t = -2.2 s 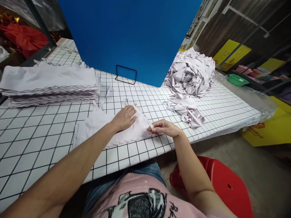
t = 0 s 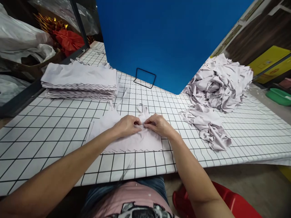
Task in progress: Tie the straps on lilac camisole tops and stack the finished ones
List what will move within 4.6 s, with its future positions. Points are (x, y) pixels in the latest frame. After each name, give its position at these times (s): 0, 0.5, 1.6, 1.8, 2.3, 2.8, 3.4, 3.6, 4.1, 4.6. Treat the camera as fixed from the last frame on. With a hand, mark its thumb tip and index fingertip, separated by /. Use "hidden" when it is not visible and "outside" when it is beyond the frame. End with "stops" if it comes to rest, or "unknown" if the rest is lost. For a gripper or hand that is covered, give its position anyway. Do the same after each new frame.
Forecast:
lilac camisole top: (130, 138) (127, 139) (126, 140) (127, 140) (126, 137) (126, 134) (121, 136) stops
left hand: (142, 129)/(142, 127) (141, 127)/(140, 130) (140, 128)/(141, 130) (142, 127)/(142, 129) (142, 127)/(141, 127) (148, 132)/(149, 120) (122, 127)/(125, 115) (114, 128)/(119, 117) unknown
right hand: (145, 126)/(144, 125) (143, 124)/(143, 126) (147, 123)/(145, 129) (147, 124)/(146, 124) (143, 100)/(148, 101) (147, 106)/(149, 103) (112, 105)/(121, 108) (113, 107)/(117, 107) (108, 138)/(103, 126) (110, 116)/(117, 117)

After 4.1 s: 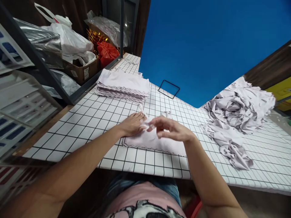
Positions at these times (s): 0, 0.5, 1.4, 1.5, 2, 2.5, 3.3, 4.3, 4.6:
right hand: (158, 133)/(151, 123) (144, 117)/(149, 118) (158, 115)/(160, 120) (155, 113)/(157, 118) (152, 114)/(152, 111) (150, 120)/(150, 121) (149, 122)/(149, 124) (150, 123)/(150, 125) (152, 122)/(152, 124)

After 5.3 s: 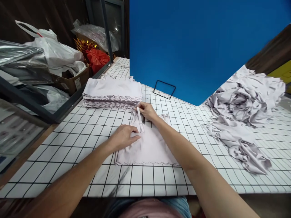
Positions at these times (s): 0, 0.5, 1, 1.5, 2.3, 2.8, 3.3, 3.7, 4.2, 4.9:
lilac camisole top: (146, 146) (152, 143) stops
lilac camisole top: hidden hidden hidden (265, 155) (246, 152) (246, 153) (211, 170) (166, 162) (176, 162) (168, 175)
left hand: (140, 135)/(138, 136) (133, 134)/(129, 136) (141, 139)/(143, 129) unknown
right hand: (135, 108)/(139, 110) (145, 112)/(144, 111) (171, 159)/(174, 143) (226, 134)/(220, 134) (197, 135)/(197, 136) (206, 139)/(201, 136) (161, 176)/(150, 158) (196, 173)/(196, 177) (181, 150)/(179, 151) (192, 166)/(182, 160)

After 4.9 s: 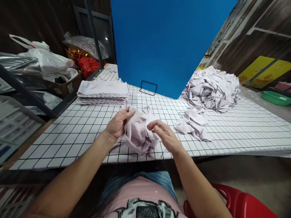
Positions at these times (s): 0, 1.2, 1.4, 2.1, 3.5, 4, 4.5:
lilac camisole top: (139, 133) (132, 120) (126, 116) (132, 147) (130, 141) (128, 134) (127, 129)
left hand: (136, 112)/(136, 111) (118, 90)/(121, 94) (100, 80)/(102, 83) (133, 140)/(132, 142) (73, 133)/(85, 133) unknown
right hand: (152, 125)/(150, 126) (145, 135)/(145, 135) (158, 124)/(158, 127) (132, 136)/(121, 131) (180, 126)/(184, 131) (145, 116)/(143, 119) (140, 116)/(139, 122)

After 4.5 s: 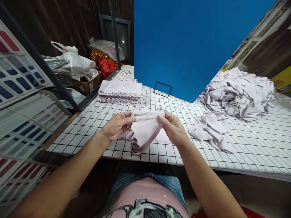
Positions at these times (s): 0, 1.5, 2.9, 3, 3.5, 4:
lilac camisole top: (145, 128) (143, 127) (134, 121) (136, 123) (143, 112) (155, 106)
left hand: (138, 119)/(139, 116) (123, 129)/(125, 131) unknown
right hand: (159, 116)/(156, 122) (168, 97)/(173, 103) (144, 107)/(145, 115) (145, 105)/(146, 113) (166, 90)/(162, 100) (177, 85)/(168, 86)

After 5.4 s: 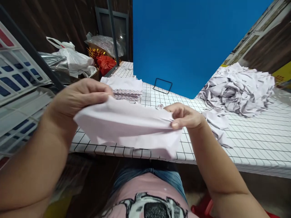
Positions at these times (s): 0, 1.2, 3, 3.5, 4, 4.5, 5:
lilac camisole top: (132, 126) (139, 120) (154, 52) (167, 67) (163, 87) (165, 67) (149, 121)
right hand: (171, 125)/(164, 126) (181, 111)/(186, 107) (203, 56)/(200, 61) (230, 60)/(225, 65) (220, 71)/(217, 74) (198, 67)/(198, 67) (177, 134)/(171, 131)

